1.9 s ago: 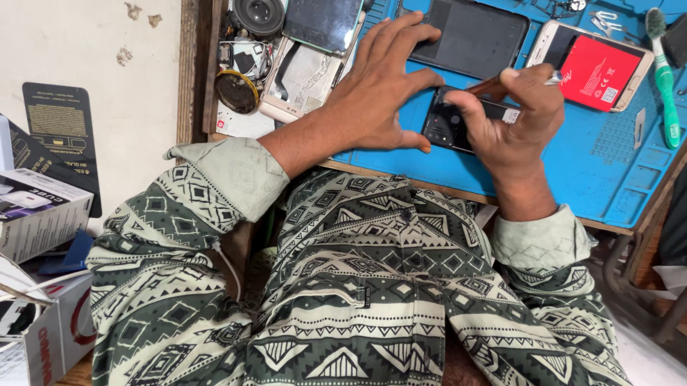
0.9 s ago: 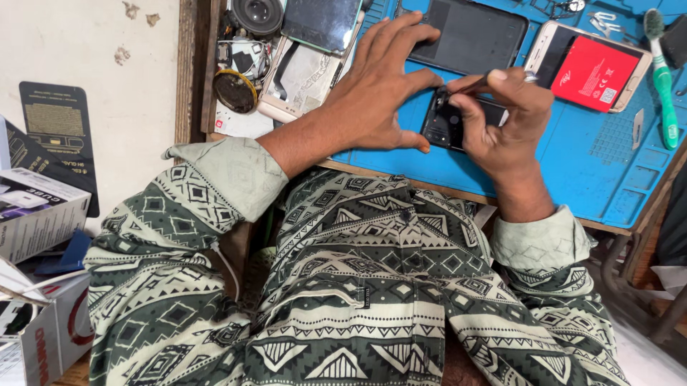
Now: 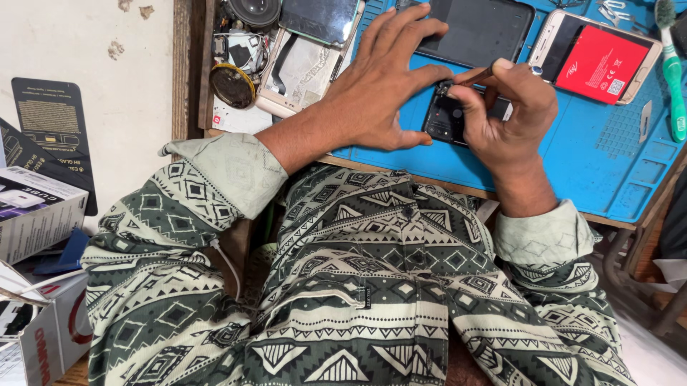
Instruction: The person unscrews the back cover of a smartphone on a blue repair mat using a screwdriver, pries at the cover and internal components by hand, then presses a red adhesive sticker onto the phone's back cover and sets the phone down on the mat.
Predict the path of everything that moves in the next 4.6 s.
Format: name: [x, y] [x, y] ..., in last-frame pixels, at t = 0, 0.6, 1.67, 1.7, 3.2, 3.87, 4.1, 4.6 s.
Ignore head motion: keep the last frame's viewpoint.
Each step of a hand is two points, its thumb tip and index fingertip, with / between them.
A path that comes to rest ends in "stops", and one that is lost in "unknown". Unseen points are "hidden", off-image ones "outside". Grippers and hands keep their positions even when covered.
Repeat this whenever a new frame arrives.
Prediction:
copper precision screwdriver: [478, 76] [472, 82] [644, 94] [651, 97] [631, 137] [613, 87] [605, 47] [573, 35]
left hand: [423, 139]/[445, 78] [420, 143]/[440, 82] [414, 140]/[436, 84] [413, 140]/[435, 84] [403, 150]/[421, 95] [511, 127]/[534, 69] [549, 73]/[568, 43] [523, 52]/[540, 15]
right hand: [450, 88]/[501, 68] [450, 91]/[494, 68] [626, 90]/outside [637, 94]/outside [659, 136]/outside [614, 90]/[679, 53] [594, 51]/[672, 2] [566, 32]/[598, 30]

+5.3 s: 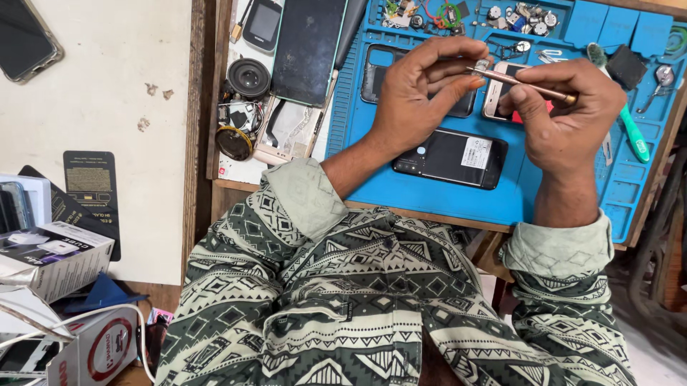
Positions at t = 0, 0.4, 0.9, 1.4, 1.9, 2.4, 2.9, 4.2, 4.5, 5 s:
copper precision screwdriver: [524, 85] [541, 76] [536, 72] [530, 74] [518, 73] [516, 76] [520, 82] [497, 102] [497, 98] [476, 95]
left hand: [474, 84]/[473, 52] [484, 92]/[491, 62] [485, 88]/[493, 59] [479, 81]/[480, 38] [473, 86]/[479, 47] [471, 84]/[477, 45] [470, 84]/[472, 56] [456, 97]/[452, 84] [458, 101]/[454, 88] [447, 93]/[443, 81]
right hand: [515, 82]/[527, 76] [534, 77]/[563, 68] [537, 71]/[553, 72] [519, 77]/[540, 71] [508, 76]/[522, 78] [511, 81]/[524, 75] [511, 85]/[521, 79] [488, 102]/[493, 106] [487, 100]/[494, 104] [472, 99]/[475, 93]

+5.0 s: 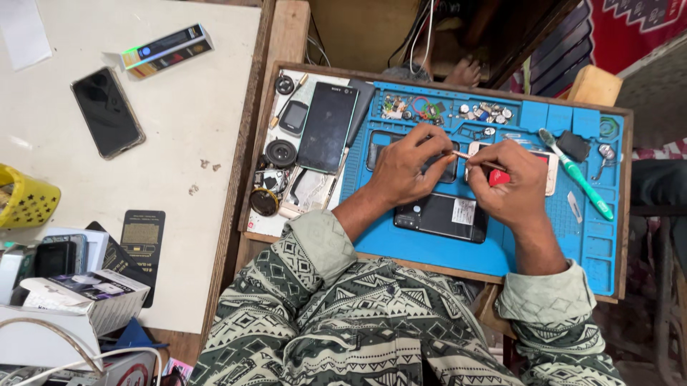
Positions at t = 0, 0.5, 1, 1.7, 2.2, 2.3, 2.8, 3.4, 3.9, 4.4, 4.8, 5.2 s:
left hand: [453, 159]/[449, 150] [447, 156]/[444, 147] [437, 147]/[436, 141] [444, 155]/[441, 150] [443, 158]/[440, 151] [443, 158]/[441, 152] [446, 161]/[443, 156] [450, 160]/[445, 156] [443, 165]/[438, 162] [440, 161]/[437, 159] stops
right hand: [474, 164]/[476, 159] [478, 158]/[481, 152] [489, 160]/[490, 160] [482, 167]/[484, 168] [483, 169]/[484, 170] [486, 170]/[486, 169] [490, 170]/[487, 170] [486, 168]/[481, 171] [481, 174]/[477, 180] [479, 171]/[478, 179] [483, 175]/[478, 180] [484, 175]/[480, 179]

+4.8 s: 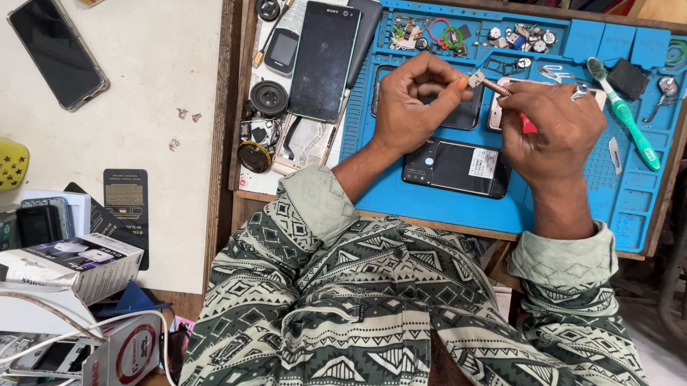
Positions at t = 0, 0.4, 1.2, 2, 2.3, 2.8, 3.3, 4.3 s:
copper precision screwdriver: [507, 93] [509, 92] [509, 95] [602, 84] [594, 106] [613, 120] [652, 174] [572, 145]
left hand: [459, 84]/[457, 83] [458, 85]/[455, 81] [460, 78]/[454, 76] [468, 99]/[470, 98] [476, 112]/[476, 118] [460, 96]/[461, 101] [472, 146]/[469, 138] [472, 180]/[477, 152]
right hand: [514, 100]/[508, 106] [515, 100]/[511, 104] [515, 97]/[509, 106] [589, 86]/[607, 82] [583, 107]/[632, 88] [598, 120]/[665, 115] [646, 166]/outside [569, 142]/[625, 141]

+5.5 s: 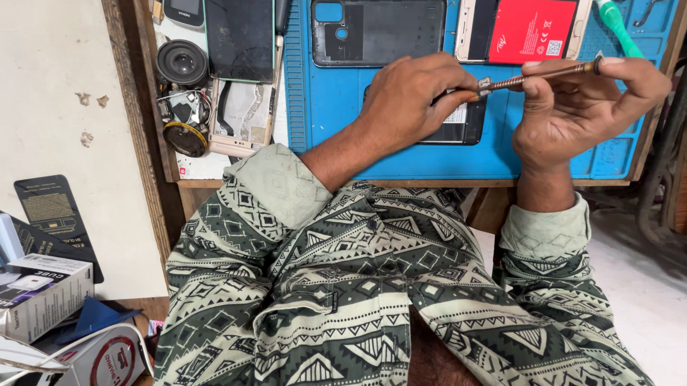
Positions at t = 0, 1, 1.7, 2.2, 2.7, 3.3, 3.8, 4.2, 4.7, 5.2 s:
copper precision screwdriver: [540, 77] [532, 79] [537, 78] [527, 77] [555, 90] [513, 121] [501, 120] [497, 117] stops
left hand: [473, 99]/[472, 88] [468, 93]/[470, 81] [473, 93]/[473, 78] [466, 91]/[468, 78] [460, 130]/[480, 51] [442, 137]/[466, 61] [444, 135]/[463, 66] [444, 133]/[463, 66] [448, 133]/[466, 69] [453, 136]/[467, 67]
right hand: [530, 76]/[604, 66] [524, 83]/[600, 73] [530, 78]/[597, 72] [520, 79]/[587, 78] [547, 93]/[615, 92] [514, 119]/[562, 118] [491, 123]/[542, 119] [466, 137]/[529, 118] [475, 121]/[529, 106] [471, 126]/[521, 111]

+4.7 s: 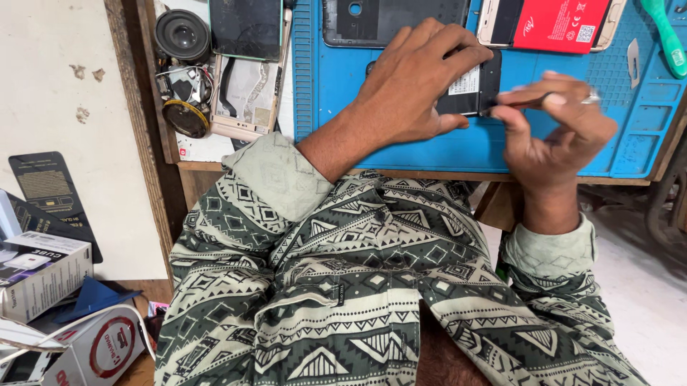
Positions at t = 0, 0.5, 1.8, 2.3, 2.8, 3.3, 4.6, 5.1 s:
copper precision screwdriver: [517, 104] [515, 104] [520, 102] [518, 106] [520, 104] [620, 59] hidden hidden
red phone battery: [559, 23] [559, 23] [559, 23] [559, 23] [559, 23] [559, 23] [555, 14] [546, 36]
left hand: [461, 123]/[487, 55] [467, 126]/[488, 53] [465, 128]/[487, 54] [462, 129]/[485, 57] [463, 129]/[487, 54] [427, 126]/[444, 31] [369, 129]/[386, 51] [365, 122]/[389, 45]
right hand: [493, 112]/[554, 99] [487, 117]/[545, 104] [487, 112]/[552, 99] [482, 114]/[556, 101] [493, 108]/[556, 97] [600, 81]/[679, 33] [515, 62]/outside [559, 48]/[584, 42]

